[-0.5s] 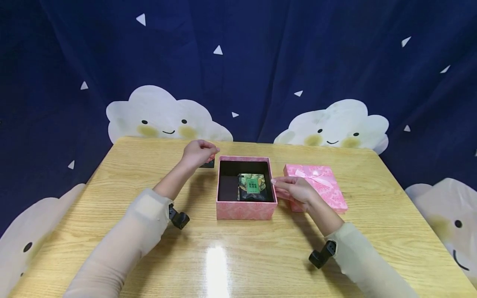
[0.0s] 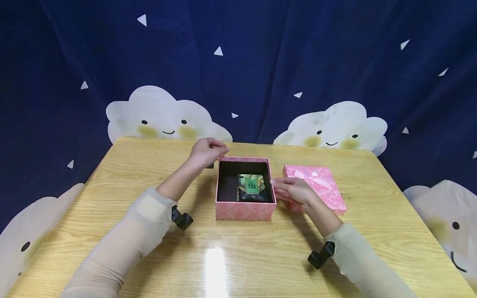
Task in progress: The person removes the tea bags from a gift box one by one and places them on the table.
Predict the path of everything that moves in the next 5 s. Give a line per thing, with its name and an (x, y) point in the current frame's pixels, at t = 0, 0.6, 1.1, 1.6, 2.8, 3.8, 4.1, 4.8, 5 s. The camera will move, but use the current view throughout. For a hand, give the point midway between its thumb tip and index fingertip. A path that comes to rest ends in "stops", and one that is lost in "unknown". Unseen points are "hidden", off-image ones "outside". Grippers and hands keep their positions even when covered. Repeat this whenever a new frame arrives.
green-label tea bag: (252, 188) (252, 188) (252, 188) (252, 188) (252, 188) (257, 182) (257, 181) (254, 178) (253, 178)
left hand: (229, 148) (244, 153) (247, 159) (248, 165) (245, 173) (255, 176) (254, 176) (253, 166) (251, 166)

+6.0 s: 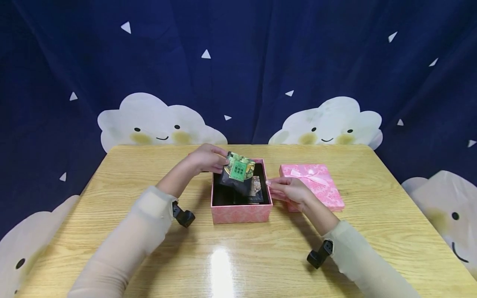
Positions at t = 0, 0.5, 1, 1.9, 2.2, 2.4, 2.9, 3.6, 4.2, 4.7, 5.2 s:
green-label tea bag: (237, 173) (230, 167) (227, 165) (223, 163) (221, 163) (218, 163) (215, 162) (211, 160) (209, 159) stops
left hand: (230, 160) (223, 156) (220, 154) (215, 154) (212, 153) (210, 154) (206, 153) (202, 152) (201, 152) stops

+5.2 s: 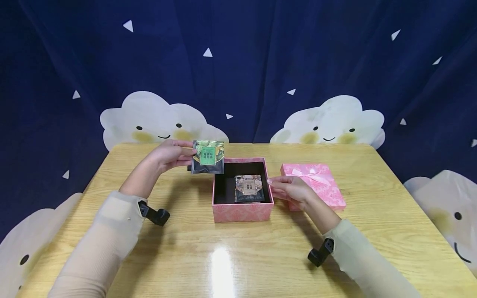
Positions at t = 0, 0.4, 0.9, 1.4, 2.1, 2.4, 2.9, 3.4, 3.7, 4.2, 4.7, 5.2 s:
green-label tea bag: (208, 157) (208, 155) (208, 153) (206, 153) (208, 154) (209, 155) (204, 153) (194, 155) (189, 156) (186, 155) (180, 149) (177, 154)
left hand: (199, 150) (198, 150) (196, 149) (195, 149) (196, 149) (196, 150) (191, 149) (182, 151) (179, 152) (176, 151) (173, 150) (167, 153)

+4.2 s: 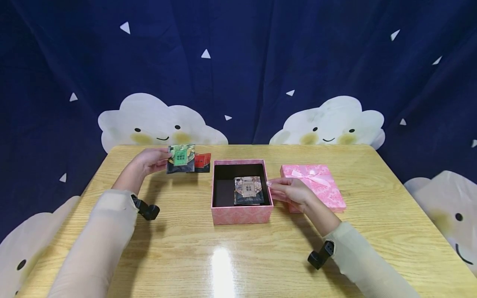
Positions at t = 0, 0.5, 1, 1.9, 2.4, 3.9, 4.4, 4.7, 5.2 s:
green-label tea bag: (181, 159) (176, 153) (173, 157) (171, 159) (168, 162) stops
left hand: (175, 153) (171, 152) (166, 154) (164, 156) (165, 156) (185, 153) (206, 153) (216, 151) (227, 155)

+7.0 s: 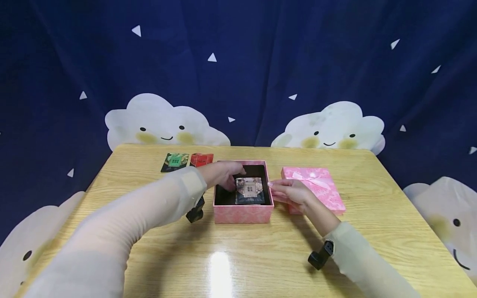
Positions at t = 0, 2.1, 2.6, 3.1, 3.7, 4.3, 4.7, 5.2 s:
pink-label tea bag: (250, 190) hidden (252, 185) (251, 181) (244, 172) (236, 164) (228, 162) (223, 162)

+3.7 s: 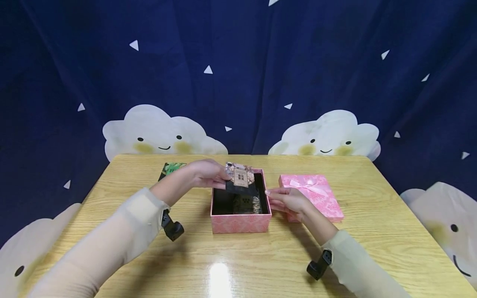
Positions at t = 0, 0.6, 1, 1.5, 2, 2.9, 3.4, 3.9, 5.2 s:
pink-label tea bag: (241, 180) (233, 172) (225, 170) (219, 170) (209, 168) (196, 168) (193, 173) (193, 179) (194, 193)
left hand: (232, 178) (225, 172) (217, 172) (212, 172) (202, 171) (189, 170) (187, 175) (189, 181) (191, 191)

